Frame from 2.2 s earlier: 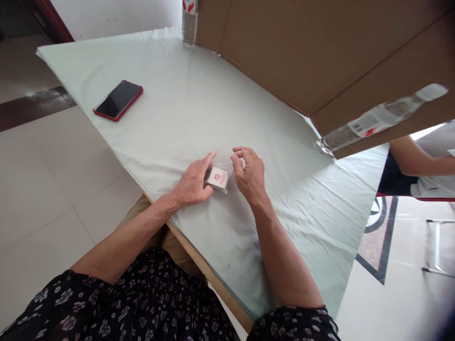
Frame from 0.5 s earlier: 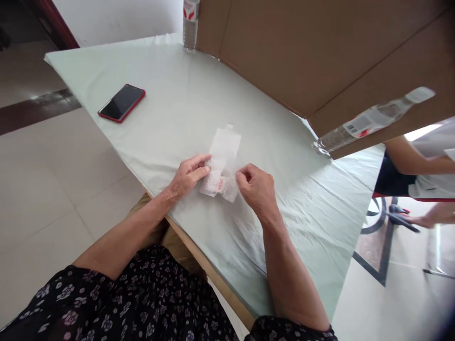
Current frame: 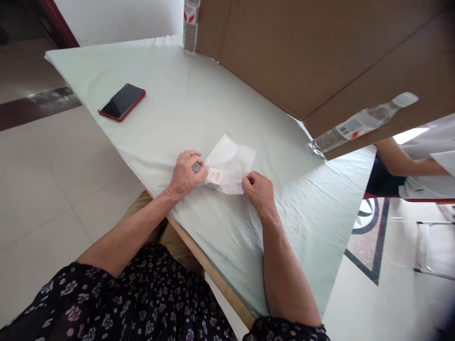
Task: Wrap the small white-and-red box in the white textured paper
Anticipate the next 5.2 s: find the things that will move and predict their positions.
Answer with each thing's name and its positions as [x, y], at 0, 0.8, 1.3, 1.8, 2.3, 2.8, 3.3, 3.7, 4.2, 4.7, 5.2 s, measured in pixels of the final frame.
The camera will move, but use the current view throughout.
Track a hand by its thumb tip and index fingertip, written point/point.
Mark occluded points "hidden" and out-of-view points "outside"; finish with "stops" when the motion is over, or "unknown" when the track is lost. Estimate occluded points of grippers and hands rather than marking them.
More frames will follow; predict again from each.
small white-and-red box: [214, 177] [216, 177] [214, 177] [270, 189] [271, 190] [254, 184] [236, 176] [214, 177] stops
white textured paper: [227, 166] [218, 168] [218, 178] [215, 175] [215, 174] [214, 175] [212, 177] [212, 176] [213, 176] [215, 171] [217, 163]
left hand: [203, 167]/[202, 167] [207, 161]/[211, 159] [196, 197]/[196, 182] [197, 192]/[194, 182] [198, 196]/[201, 170] [195, 193]/[195, 170] [195, 196]/[195, 169] [195, 196]/[196, 168] [189, 210]/[198, 187] [199, 189]/[202, 192] [207, 180]/[206, 172]
right hand: [244, 178]/[246, 185] [226, 187]/[223, 172] [217, 185]/[218, 169] [267, 192]/[277, 180] [210, 193]/[218, 171] [241, 184]/[248, 166] [233, 182]/[239, 166] [215, 186]/[218, 166] [214, 187]/[217, 168] [223, 184]/[221, 166] [223, 179]/[226, 182]

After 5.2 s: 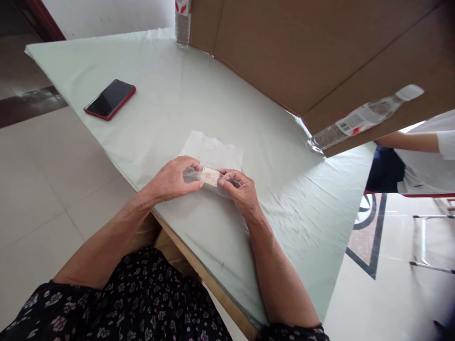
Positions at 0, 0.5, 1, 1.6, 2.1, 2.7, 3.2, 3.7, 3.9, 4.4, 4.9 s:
small white-and-red box: [210, 178] [209, 179] [206, 183] [205, 184] [203, 184] [203, 186] [203, 185] hidden hidden hidden hidden
white textured paper: [212, 163] [210, 163] [206, 166] [205, 166] [204, 165] [206, 168] [206, 172] [205, 166] [204, 165] [203, 164] [210, 163]
left hand: [201, 181]/[200, 173] [207, 175]/[202, 177] [201, 178]/[199, 181] [201, 179]/[200, 179] [194, 183]/[190, 182] [198, 181]/[192, 182] [199, 180]/[192, 181] [185, 173]/[181, 172] [175, 170]/[170, 165] [186, 176]/[178, 167] [185, 178]/[178, 178]
right hand: [218, 180]/[221, 183] [219, 180]/[223, 183] [215, 183]/[221, 188] [215, 184]/[220, 188] [215, 184]/[220, 188] [214, 184]/[220, 188] [228, 177]/[228, 178] [200, 194]/[196, 184] [198, 192]/[193, 181] [197, 189]/[192, 181] [198, 188]/[192, 180]

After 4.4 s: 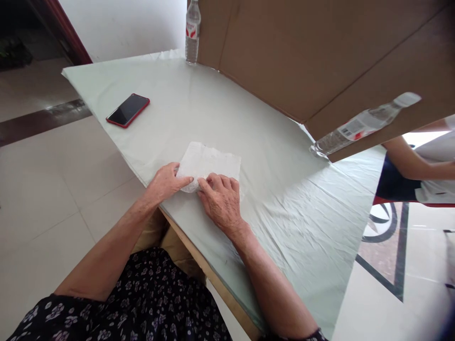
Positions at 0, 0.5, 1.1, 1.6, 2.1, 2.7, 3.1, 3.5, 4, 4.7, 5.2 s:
white textured paper: [209, 168] [215, 167] [219, 168] [219, 175] [221, 176] [221, 174] [217, 171] [212, 165] [213, 171] stops
left hand: [193, 178]/[186, 170] [192, 180]/[186, 179] [201, 181]/[202, 178] [204, 183]/[207, 183] [206, 189]/[210, 190] [210, 191]/[214, 192] [208, 191]/[215, 188] [208, 189]/[209, 185] [208, 188]/[216, 176] [210, 187]/[215, 188] [210, 188]/[216, 188]
right hand: [203, 190]/[199, 182] [204, 189]/[198, 181] [203, 193]/[202, 181] [232, 186]/[230, 183] [224, 186]/[239, 174] [223, 183]/[239, 167] [217, 179]/[233, 166] [216, 194]/[215, 167] [221, 175]/[220, 160] [216, 165]/[220, 162] [214, 165]/[214, 169]

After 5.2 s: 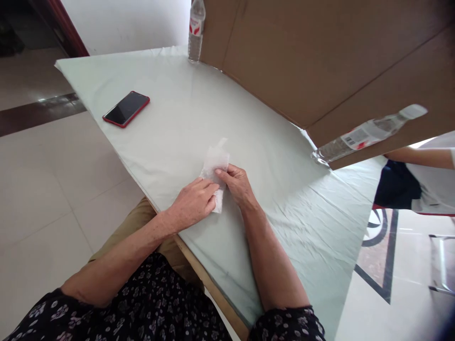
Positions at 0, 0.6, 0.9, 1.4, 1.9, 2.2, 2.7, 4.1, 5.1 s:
white textured paper: [215, 177] [213, 189] [215, 201] [212, 203] [216, 190] [218, 188] [217, 187] [217, 187] [217, 192]
left hand: [211, 194]/[217, 194] [207, 191]/[204, 176] [210, 195]/[211, 187] [197, 202]/[212, 190] [219, 189]/[218, 185] [214, 195]/[219, 170] [215, 197]/[219, 168] [215, 193]/[217, 169] [218, 191]/[224, 178]
right hand: [216, 171]/[216, 175] [216, 178]/[211, 177] [217, 200]/[209, 194] [218, 205]/[210, 194] [224, 182]/[220, 190] [235, 184]/[237, 173] [220, 187]/[216, 186] [218, 192]/[227, 174] [227, 173]/[228, 168]

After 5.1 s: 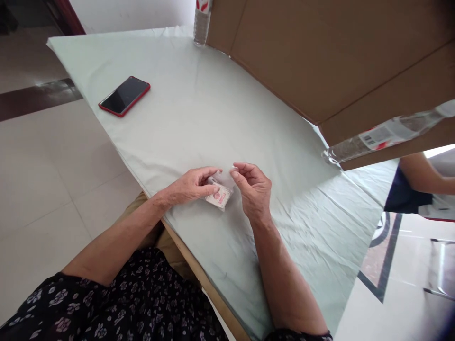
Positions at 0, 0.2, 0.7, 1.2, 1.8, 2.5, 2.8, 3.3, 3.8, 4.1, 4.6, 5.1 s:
small white-and-red box: [218, 196] [219, 197] [220, 192] [220, 194] [219, 195] [217, 192] [218, 193] [215, 193] [218, 190] [221, 182] [216, 183] [216, 183]
left hand: [221, 190]/[227, 176] [221, 190]/[226, 182] [221, 182]/[222, 179] [221, 185]/[224, 179] [221, 188]/[225, 181] [219, 179]/[222, 180] [219, 180]/[222, 180] [219, 180]/[220, 185] [214, 177]/[217, 174] [203, 167]/[207, 160] [193, 170]/[204, 158] [189, 169]/[200, 158]
right hand: [232, 171]/[233, 165] [233, 172]/[233, 166] [231, 179]/[228, 181] [237, 181]/[238, 168] [232, 176]/[231, 176] [222, 188]/[219, 191] [230, 192]/[224, 190] [220, 197]/[215, 196] [217, 199]/[219, 169] [218, 192]/[226, 165] [248, 175]/[250, 163] [243, 174]/[239, 162]

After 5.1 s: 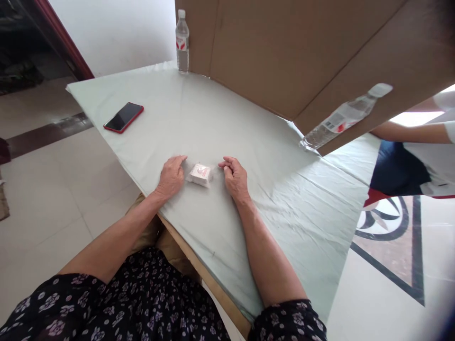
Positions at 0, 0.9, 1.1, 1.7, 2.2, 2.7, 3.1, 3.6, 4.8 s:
white textured paper: [200, 175] [200, 175] [200, 175] [199, 177] [198, 177] [195, 176] [201, 173] [208, 173] [205, 165]
left hand: [179, 168]/[188, 158] [182, 168]/[191, 159] [187, 174]/[195, 156] [191, 183]/[197, 159] [192, 184]/[200, 159] [198, 183]/[200, 158] [200, 186]/[202, 157] [201, 187]/[204, 172] [200, 184]/[202, 166]
right hand: [226, 167]/[221, 158] [216, 175]/[217, 157] [205, 184]/[213, 158] [200, 188]/[209, 164] [205, 178]/[203, 175] [206, 170]/[204, 174] [218, 151]/[216, 155] [226, 150]/[226, 155] [223, 157]/[222, 155]

